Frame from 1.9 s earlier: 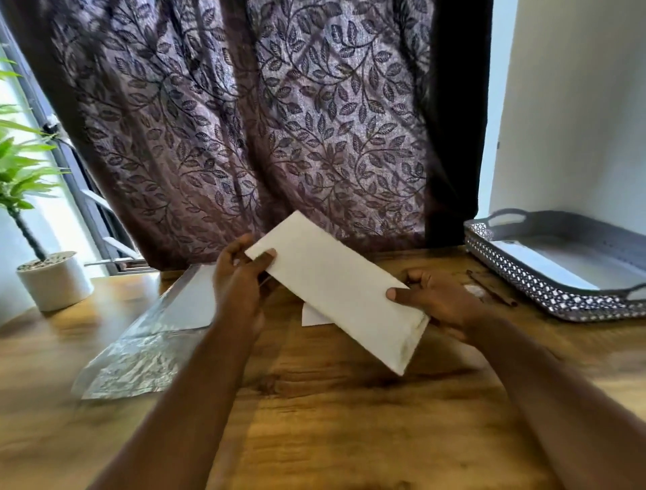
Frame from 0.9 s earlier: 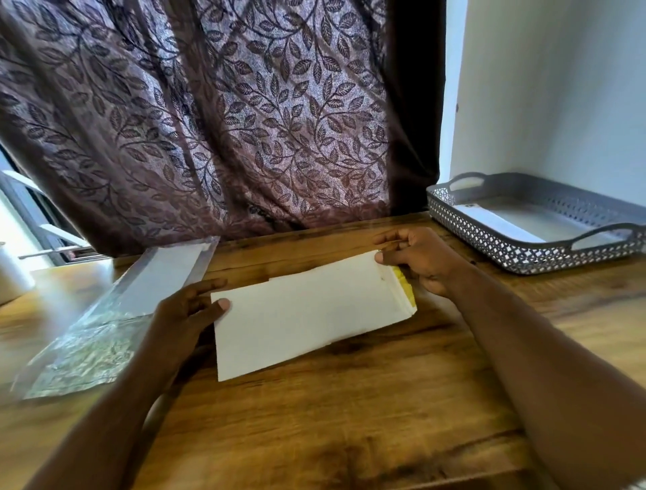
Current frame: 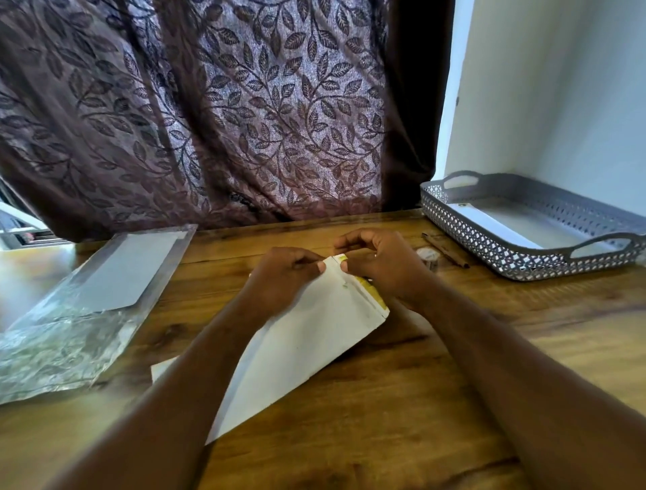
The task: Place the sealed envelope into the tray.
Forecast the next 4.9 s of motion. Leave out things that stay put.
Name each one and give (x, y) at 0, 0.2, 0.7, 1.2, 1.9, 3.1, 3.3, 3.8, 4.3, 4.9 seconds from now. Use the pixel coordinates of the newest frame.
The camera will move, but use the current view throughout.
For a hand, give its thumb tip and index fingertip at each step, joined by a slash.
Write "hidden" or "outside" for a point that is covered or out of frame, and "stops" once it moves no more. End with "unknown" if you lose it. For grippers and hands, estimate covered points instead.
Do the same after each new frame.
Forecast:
white envelope: (288, 341) (282, 349) (279, 355) (282, 358) (278, 357) (280, 267) (274, 268) (239, 267) (239, 270) (230, 266)
folded white paper: (321, 268) (321, 268) (321, 268) (321, 268) (321, 268) (321, 268) (321, 268) (321, 268) (313, 272) (372, 194)
left hand: (323, 262)/(327, 264) (318, 265)/(324, 265) (318, 265)/(322, 270) (320, 269)/(325, 273) (316, 265)/(322, 270) (346, 315)/(324, 214) (332, 306)/(322, 207) (282, 285)/(272, 198) (292, 291)/(263, 203) (291, 287)/(249, 200)
right hand: (343, 266)/(337, 246) (337, 271)/(330, 246) (340, 282)/(336, 266) (332, 278)/(336, 271) (322, 264)/(335, 274) (351, 233)/(334, 234) (354, 229)/(338, 230) (369, 249)/(366, 253) (335, 284)/(345, 253) (419, 206)/(422, 201)

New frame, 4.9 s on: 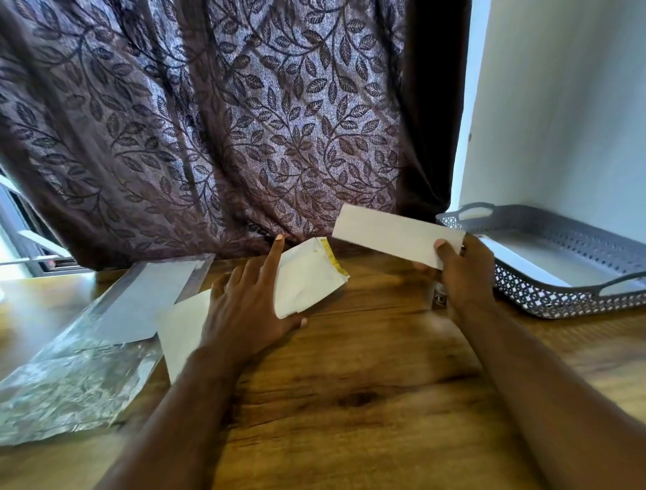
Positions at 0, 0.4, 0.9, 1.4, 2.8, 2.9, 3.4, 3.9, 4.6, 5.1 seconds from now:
white envelope: (252, 301) (254, 304) (284, 306) (283, 306) (328, 331) (336, 346) (328, 394) (316, 406) (329, 401) (331, 400)
folded white paper: (399, 234) (382, 253) (371, 271) hidden hidden hidden hidden hidden hidden hidden
left hand: (311, 322)/(273, 235) (310, 324)/(273, 237) (338, 335)/(310, 244) (329, 328)/(303, 240) (320, 296)/(294, 260) (324, 298)/(324, 297) (320, 302)/(325, 297) (321, 294)/(322, 300) (335, 299)/(339, 306) (330, 316)/(334, 308)
right hand: (439, 241)/(441, 236) (427, 239)/(428, 230) (378, 264)/(385, 263) (376, 253)/(356, 270) (382, 279)/(387, 265) (386, 275)/(390, 265) (355, 297)/(344, 290) (352, 302)/(341, 301) (336, 309)/(347, 315) (343, 309)/(350, 312)

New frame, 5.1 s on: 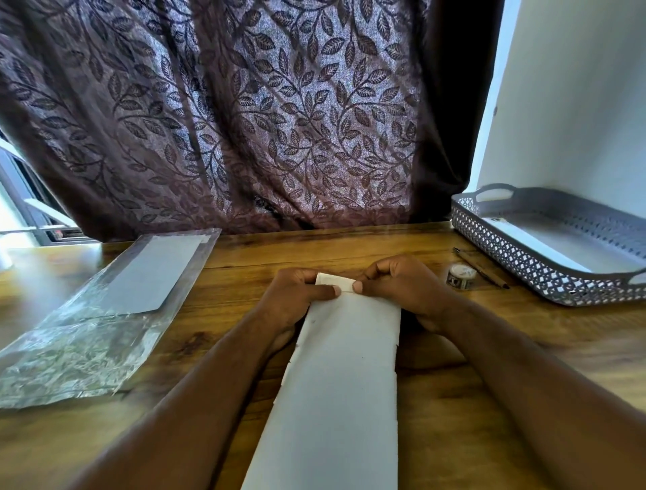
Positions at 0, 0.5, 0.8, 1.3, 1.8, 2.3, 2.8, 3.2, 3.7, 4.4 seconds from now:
white envelope: (338, 379) (331, 376) (322, 358) (341, 331) (362, 303) (363, 354) (364, 361) stops
small roll of stamps: (461, 277) (461, 277) (461, 277) (461, 277) (461, 277) (461, 277) (461, 277) (450, 278) (368, 282) (361, 270)
left hand: (338, 295)/(343, 287) (321, 289)/(335, 281) (332, 281)/(337, 275) unknown
right hand: (352, 288)/(359, 292) (366, 300)/(362, 294) (375, 279)/(374, 280) (371, 246)/(353, 252) (378, 240)/(373, 245) (360, 289)/(378, 286) (461, 260)/(461, 255) (442, 283)/(451, 274) (376, 301)/(374, 262) (366, 293)/(363, 256)

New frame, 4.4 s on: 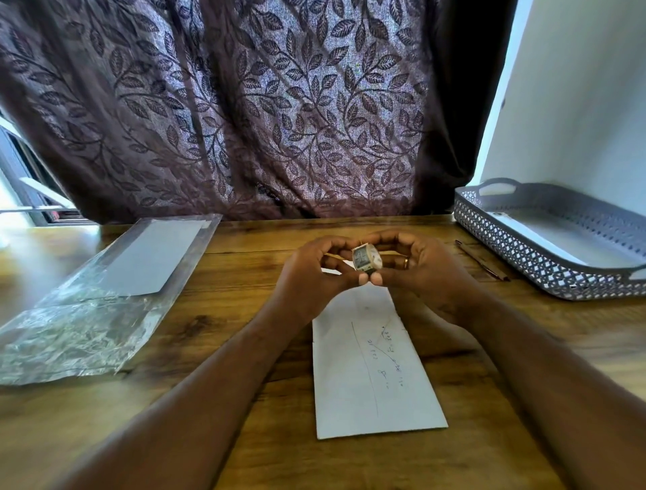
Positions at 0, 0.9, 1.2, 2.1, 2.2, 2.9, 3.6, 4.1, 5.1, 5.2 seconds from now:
white envelope: (367, 349) (367, 349) (367, 349) (367, 349) (367, 349) (368, 346) (367, 383) (361, 377) stops
small roll of stamps: (366, 258) (368, 272) (379, 271) hidden hidden (457, 263) stops
postage stamp: hidden hidden (359, 268) (361, 265) (362, 266) (371, 269) (372, 274) (368, 283) stops
left hand: (367, 277)/(356, 245) (348, 261)/(349, 264) (345, 260)/(346, 264) (347, 264)/(351, 263) (347, 265)/(353, 264) (348, 285)/(337, 258) (374, 311)/(350, 285) (375, 310)/(353, 283) (373, 308)/(365, 282) (374, 309)/(365, 282)
right hand: (370, 281)/(367, 244) (372, 282)/(366, 260) (375, 277)/(376, 261) (403, 239)/(411, 243) (370, 260)/(382, 261) (371, 263)/(373, 270) (372, 272)/(380, 283) (368, 280)/(385, 285) (371, 280)/(384, 272) (372, 279)/(386, 272)

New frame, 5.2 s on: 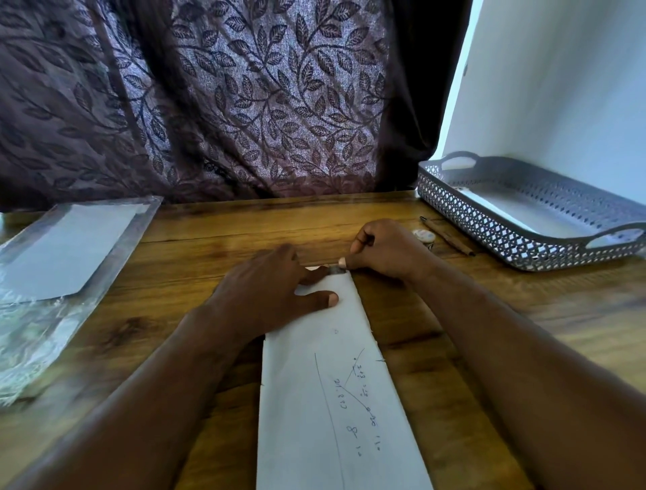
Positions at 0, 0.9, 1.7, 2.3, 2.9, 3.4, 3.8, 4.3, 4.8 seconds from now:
white envelope: (328, 374) (328, 374) (328, 374) (348, 357) (358, 307) (309, 263) (297, 251) (396, 225) (568, 186)
postage stamp: (336, 269) (337, 267) (337, 269) (330, 256) (343, 200) (275, 169) (257, 174) (334, 155) (525, 142)
left hand: (339, 295)/(329, 265) (338, 295)/(329, 262) (329, 284)/(322, 263) (284, 253)/(275, 262) (307, 242)/(310, 237) (263, 230)/(265, 225) (253, 229)/(261, 221) (371, 243)/(377, 246) (516, 276)/(505, 268)
right hand: (337, 261)/(351, 253) (340, 269)/(343, 256) (346, 250)/(342, 254) (330, 270)/(337, 251) (349, 233)/(348, 235) (345, 255)/(348, 269) (371, 259)/(367, 265) (470, 242)/(463, 245) (632, 220)/(615, 209)

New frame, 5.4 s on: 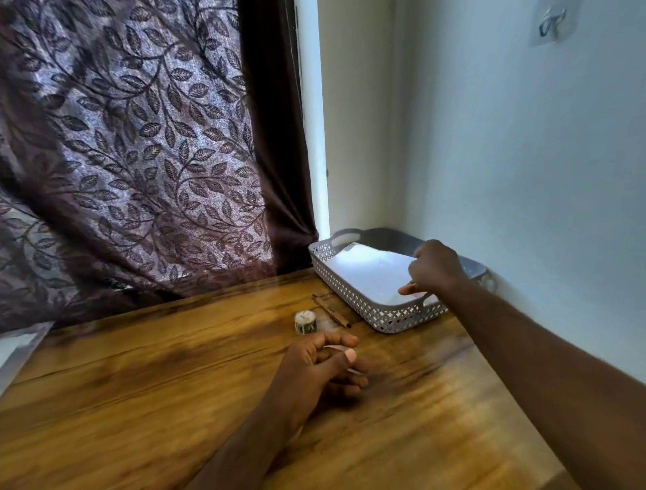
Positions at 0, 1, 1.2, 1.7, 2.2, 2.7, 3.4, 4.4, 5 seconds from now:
small roll of stamps: (306, 322) (306, 322) (306, 322) (306, 322) (285, 317) (261, 333) (368, 358) (378, 344) (389, 348)
thin dark pen: (332, 310) (332, 310) (332, 310) (332, 310) (321, 304) (312, 319) (433, 343) (435, 327) (455, 322)
left hand: (353, 353)/(354, 345) (345, 349)/(346, 335) (330, 342)/(333, 334) (312, 335)/(288, 306) (303, 319)/(285, 309) (276, 327)/(271, 324) (381, 378)/(372, 340) (390, 362)/(384, 323) (397, 368)/(390, 325)
right hand: (417, 264)/(417, 270) (398, 279)/(401, 280) (389, 264)/(386, 269) (325, 333)/(320, 308) (329, 332)/(321, 302) (322, 323)/(320, 313) (447, 344)/(434, 338) (442, 323)/(441, 320) (415, 360)/(411, 338)

